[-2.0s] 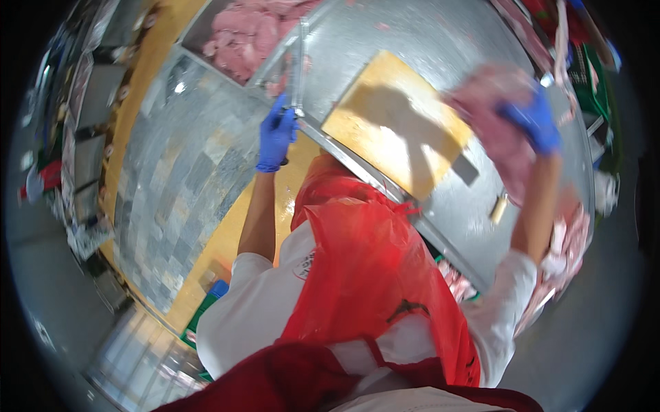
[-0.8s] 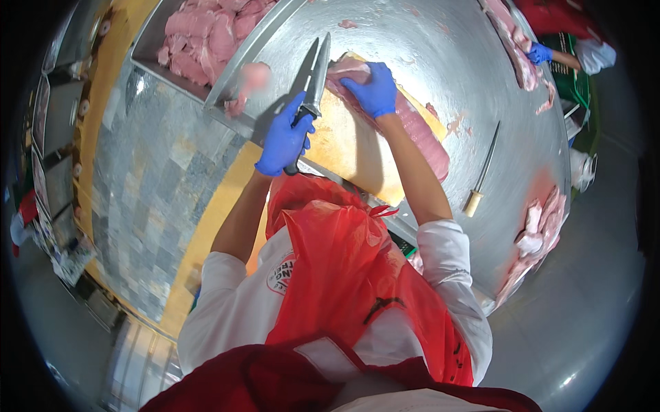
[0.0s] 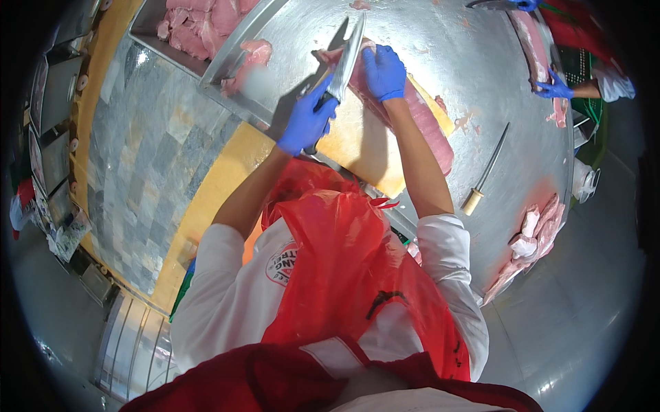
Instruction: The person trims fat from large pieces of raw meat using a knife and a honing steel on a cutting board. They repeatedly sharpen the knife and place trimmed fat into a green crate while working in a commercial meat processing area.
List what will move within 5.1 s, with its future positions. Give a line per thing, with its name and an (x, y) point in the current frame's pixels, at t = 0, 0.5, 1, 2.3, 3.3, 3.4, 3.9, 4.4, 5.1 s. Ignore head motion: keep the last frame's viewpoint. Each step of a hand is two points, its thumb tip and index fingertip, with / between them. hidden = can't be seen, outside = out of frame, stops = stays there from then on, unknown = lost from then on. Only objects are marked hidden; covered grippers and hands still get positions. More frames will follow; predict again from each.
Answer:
black-handled butcher knife: (338, 84) (315, 58) (326, 71) (327, 74) (358, 89) (370, 109) (386, 134) (382, 128) (394, 121)
long lean pork loin: (404, 106) (399, 103) (392, 100) (390, 98) (389, 102) (385, 102) (381, 119) (365, 132) (399, 120)
left hand: (336, 100)/(332, 75) (316, 76)/(308, 53) (324, 93)/(318, 69) (323, 96)/(322, 71) (333, 120)/(342, 92) (340, 131)/(358, 108) (354, 150)/(370, 136) (349, 143)/(364, 131) (370, 136)/(381, 118)
right hand: (364, 51)/(373, 52) (352, 51)/(358, 36) (357, 45)/(358, 42) (419, 123)/(437, 119) (400, 159)/(422, 145) (393, 168)/(414, 153) (379, 179)/(397, 163) (370, 192)/(379, 175) (408, 180)/(422, 172)

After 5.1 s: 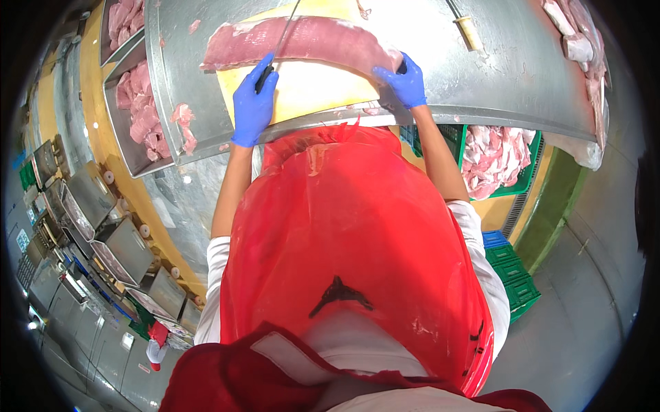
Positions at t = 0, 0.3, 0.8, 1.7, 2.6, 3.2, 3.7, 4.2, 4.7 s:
black-handled butcher knife: (278, 49) (323, 65) (380, 64) (231, 118) (225, 81) (239, 75) (230, 86) (231, 81) (234, 77)
long lean pork loin: (307, 41) (306, 42) (309, 40) (287, 37) (285, 39) (294, 39) (293, 40) (288, 50) (290, 46)
left hand: (275, 77)/(270, 59) (312, 94)/(308, 74) (367, 92)/(363, 74) (238, 126)/(242, 121) (236, 91)/(220, 80) (251, 86)/(234, 76) (242, 96)/(227, 88) (242, 89)/(227, 83) (244, 84)/(231, 79)
right hand: (374, 72)/(385, 54) (368, 70)/(384, 49) (369, 69)/(385, 53) (233, 38)/(226, 22) (235, 52)/(233, 45) (233, 45)/(235, 40) (232, 49)/(233, 42) (230, 54)/(228, 50) (227, 51)/(227, 49)

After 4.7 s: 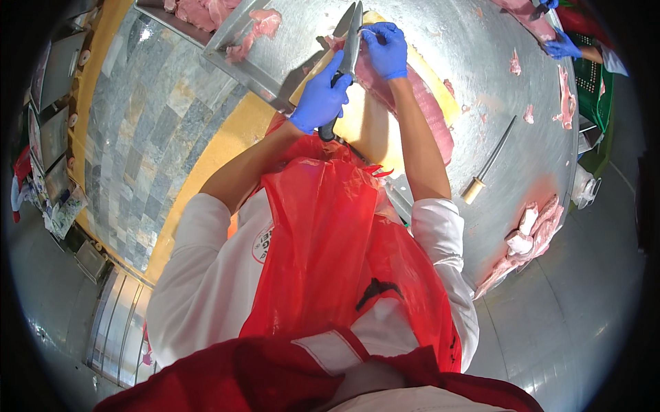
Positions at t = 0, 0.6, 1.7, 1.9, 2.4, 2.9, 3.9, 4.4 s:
black-handled butcher knife: (349, 62) (355, 57) (369, 66) (368, 69) (366, 69) (357, 80) (337, 83) (360, 73)
long lean pork loin: (400, 93) (407, 96) (393, 86) (393, 85) (388, 86) (388, 87) (400, 88) (405, 92)
left hand: (351, 80)/(341, 56) (360, 73)/(349, 48) (375, 84)/(368, 67) (374, 88)/(361, 59) (373, 86)/(361, 59) (361, 100)/(345, 68) (332, 105)/(328, 80) (359, 92)/(355, 62)
right hand: (365, 32)/(365, 29) (370, 28)/(370, 30) (381, 13)/(374, 14) (365, 24)/(363, 16) (369, 15)/(364, 24) outside/(362, 5) (373, 27)/(370, 22) (382, 28)/(387, 28)

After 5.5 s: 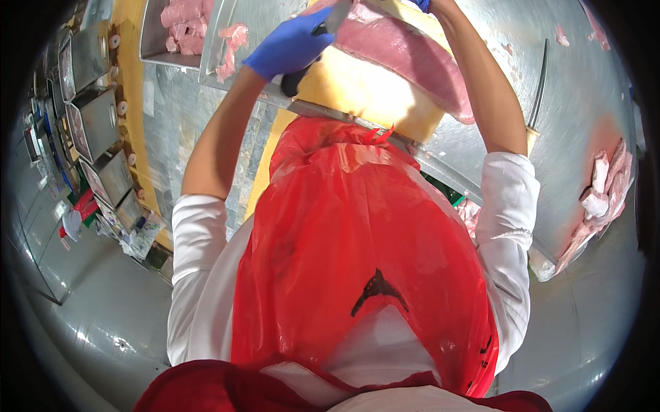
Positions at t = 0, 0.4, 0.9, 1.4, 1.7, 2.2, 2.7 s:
black-handled butcher knife: (330, 23) (310, 34) (354, 21) (345, 40) (370, 36) (368, 31) (373, 55)
long lean pork loin: (400, 49) (398, 51) (406, 51) (408, 56) (411, 55) (421, 61) (434, 68)
left hand: (330, 36)/(338, 9) (301, 44)/(313, 22) (351, 33)/(353, 5) (335, 53)/(343, 27) (365, 49)/(370, 29) (361, 47)/(363, 21) (370, 66)/(371, 38)

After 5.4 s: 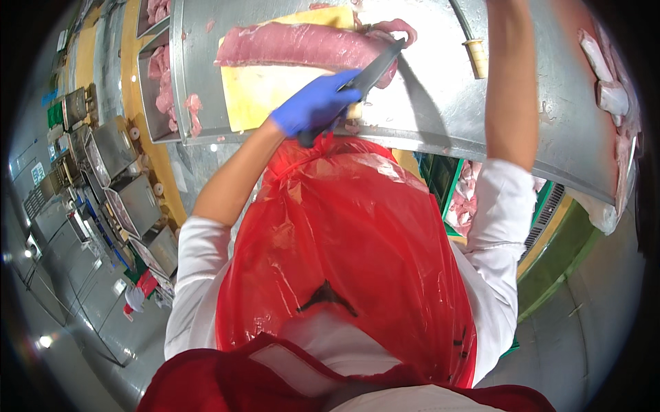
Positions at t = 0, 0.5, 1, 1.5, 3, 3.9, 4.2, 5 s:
black-handled butcher knife: (363, 82) (265, 103) (334, 79) (364, 71) (265, 125) (251, 95) (248, 72) (302, 66)
long lean pork loin: (309, 46) (310, 48) (294, 47) (306, 50) (300, 51) (300, 51) (292, 48) (259, 45)
thin strip of meat trimming: (396, 29) (396, 29) (396, 29) (396, 29) (452, 53) hidden hidden hidden
small meat trimming: hidden hidden hidden (395, 46) (425, 40) hidden hidden hidden
left hand: (355, 94)/(363, 80) (261, 124)/(257, 100) (328, 97)/(330, 68) (357, 93)/(359, 73) (263, 152)/(258, 127) (243, 115)/(246, 90) (246, 106)/(242, 74) (293, 110)/(294, 82)

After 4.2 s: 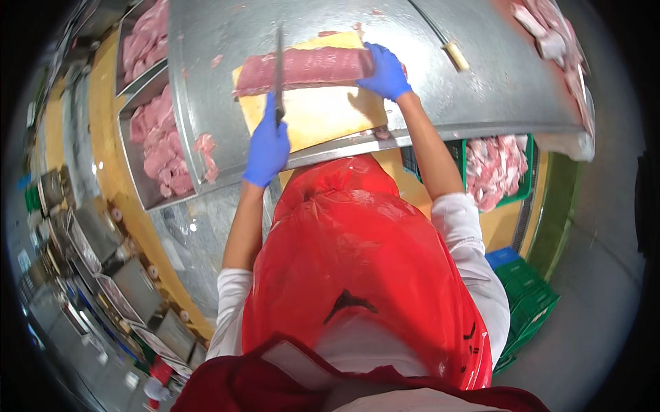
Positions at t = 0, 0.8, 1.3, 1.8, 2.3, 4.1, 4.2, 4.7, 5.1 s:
black-handled butcher knife: (278, 95) (317, 90) (248, 152) (229, 177) (209, 189) (321, 62) (319, 54) (332, 53) (351, 58)
long lean pork loin: (318, 68) (277, 73) (277, 73) (277, 73) (274, 88) hidden hidden hidden hidden
cut half of pork loin: hidden (351, 72) (360, 24) (125, 117) hidden hidden hidden hidden hidden
fat-covered pork loin: (529, 22) (529, 22) (529, 22) (529, 22) (529, 22) (540, 17) (534, 13) (539, 23) (544, 53)
left hand: (281, 129)/(271, 98) (317, 133)/(313, 106) (268, 186)/(248, 169) (248, 201)/(229, 190) (227, 207)/(210, 198) (335, 85)/(314, 73) (339, 84)/(317, 72) (351, 78)/(334, 69) (365, 80)/(349, 70)
right hand: (358, 82)/(364, 49) (352, 78)/(363, 52) (356, 19)/(332, 21) (244, 59)/(225, 30) (302, 90)/(298, 72) (513, 24)/(520, 12) (509, 19)/(512, 2) (515, 44)/(515, 30) (489, 85)/(482, 73)

